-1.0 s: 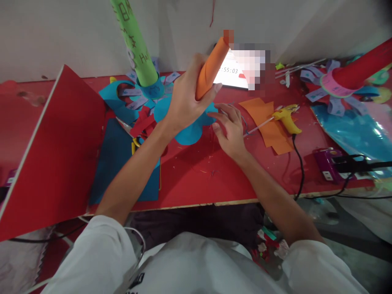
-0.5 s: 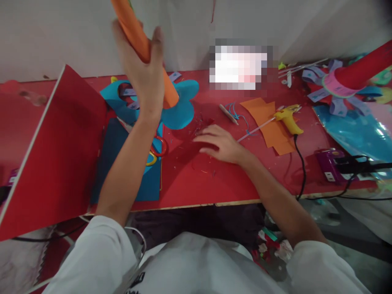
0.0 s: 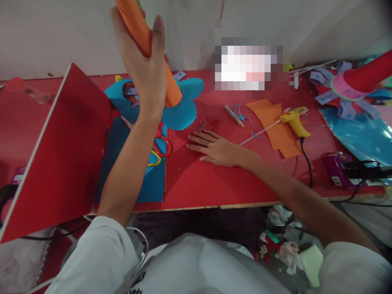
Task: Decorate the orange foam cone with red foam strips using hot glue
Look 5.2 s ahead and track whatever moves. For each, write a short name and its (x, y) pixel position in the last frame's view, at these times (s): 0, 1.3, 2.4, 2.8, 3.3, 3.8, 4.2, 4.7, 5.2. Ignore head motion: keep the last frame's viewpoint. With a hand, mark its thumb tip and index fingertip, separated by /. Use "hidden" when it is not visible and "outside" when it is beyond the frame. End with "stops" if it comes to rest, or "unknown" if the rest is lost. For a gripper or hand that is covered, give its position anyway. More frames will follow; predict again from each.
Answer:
orange foam cone with blue flower base: (150, 51) (202, 99) (207, 103) (199, 100) (194, 103) (198, 103) stops
yellow hot glue gun: (293, 120) (293, 120) (296, 114) (259, 119) (247, 110) (226, 134) (216, 139) stops
left hand: (151, 30)/(126, 8) (219, 84)/(203, 73) (222, 110)/(214, 92) (212, 112)/(206, 101) (208, 115)/(201, 108) (208, 114)/(205, 108) (210, 115)/(205, 108) stops
right hand: (199, 160)/(186, 146) (236, 112)/(226, 112) (290, 126)/(305, 114) (259, 130)/(257, 120) (240, 116)/(240, 114) (223, 141)/(227, 139) (213, 144)/(219, 142) (215, 144)/(224, 143) (213, 145)/(223, 143)

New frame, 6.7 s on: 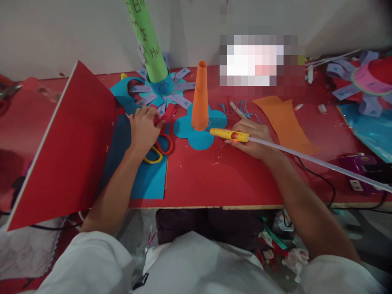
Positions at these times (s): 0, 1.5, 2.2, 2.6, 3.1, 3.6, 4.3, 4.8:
yellow hot glue gun: (230, 135) (234, 122) stops
red foam strip: hidden (193, 142) (205, 142) (204, 139) (204, 139) stops
left hand: (165, 118)/(160, 120) (188, 139)/(192, 141) (198, 150)/(204, 152) (199, 147)/(201, 150) (200, 148)/(201, 152) (202, 150)/(201, 153) (204, 152)/(202, 156) (201, 151)/(205, 147)
right hand: (225, 141)/(233, 141) (245, 128)/(238, 115) (216, 147)/(200, 143) (216, 145)/(200, 142) (216, 146)/(202, 146) (214, 146)/(201, 142) (209, 148)/(199, 144) (211, 144)/(205, 141)

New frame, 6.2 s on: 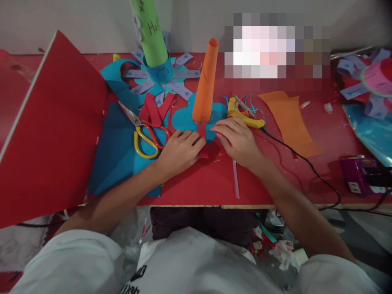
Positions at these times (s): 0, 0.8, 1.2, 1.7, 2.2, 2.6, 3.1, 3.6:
left hand: (195, 147)/(201, 143) (200, 150)/(201, 144) (202, 151)/(201, 144) (201, 150)/(201, 143) (206, 152)/(198, 142) (201, 150)/(195, 135) (197, 143)/(195, 131) (198, 143)/(196, 129)
right hand: (219, 133)/(207, 132) (206, 136)/(200, 132) (206, 136)/(201, 131) (205, 137)/(199, 129) (215, 131)/(208, 132) (214, 133)/(207, 131) (208, 137)/(203, 127) (206, 139)/(199, 134)

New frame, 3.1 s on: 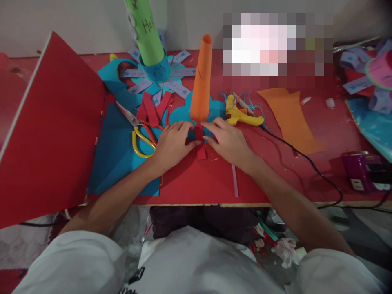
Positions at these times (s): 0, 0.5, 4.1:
yellow hot glue gun: (236, 114) (236, 114) (225, 135)
right hand: (206, 136)/(201, 125) (204, 138)/(198, 133) (221, 139)/(227, 136)

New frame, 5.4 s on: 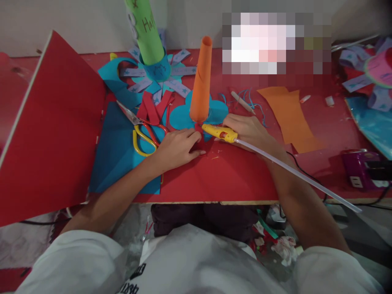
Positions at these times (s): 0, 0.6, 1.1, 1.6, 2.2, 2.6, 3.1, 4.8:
orange foam cone with blue flower base: (202, 82) (202, 82) (202, 82) (202, 82) (202, 82) (202, 82) (202, 82) (205, 73)
yellow hot glue gun: (221, 133) (221, 133) (220, 133) (221, 133) (219, 131) (220, 130) hidden (261, 104)
red foam strip: (200, 139) (200, 139) (200, 139) (201, 139) (199, 138) (200, 138) (201, 137) (226, 109)
left hand: (203, 151)/(196, 143) (207, 153)/(198, 142) (207, 155)/(198, 143) (207, 156)/(198, 142) (209, 156)/(197, 142) (208, 156)/(196, 142) (207, 149)/(194, 143) (222, 72)/(204, 63)

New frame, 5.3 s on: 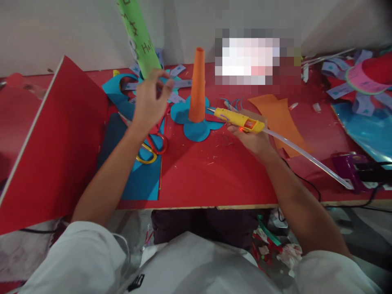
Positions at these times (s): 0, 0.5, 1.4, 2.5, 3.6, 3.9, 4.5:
yellow hot glue gun: (240, 121) (228, 131) (221, 130) (219, 129) (216, 130) (217, 131) (226, 126)
red foam strip: hidden hidden (197, 148) (194, 131) (190, 124) (193, 125) (198, 132)
left hand: (174, 81)/(170, 81) (156, 112)/(145, 101) (190, 148)/(196, 151) (184, 141)/(195, 139) (185, 129)/(192, 127) (187, 132)/(195, 129) (192, 139)/(195, 140)
right hand: (226, 126)/(229, 127) (215, 137)/(227, 134) (213, 136)/(226, 136) (211, 135)/(227, 135) (208, 138)/(223, 136) (210, 138)/(228, 137) (217, 133)/(234, 133)

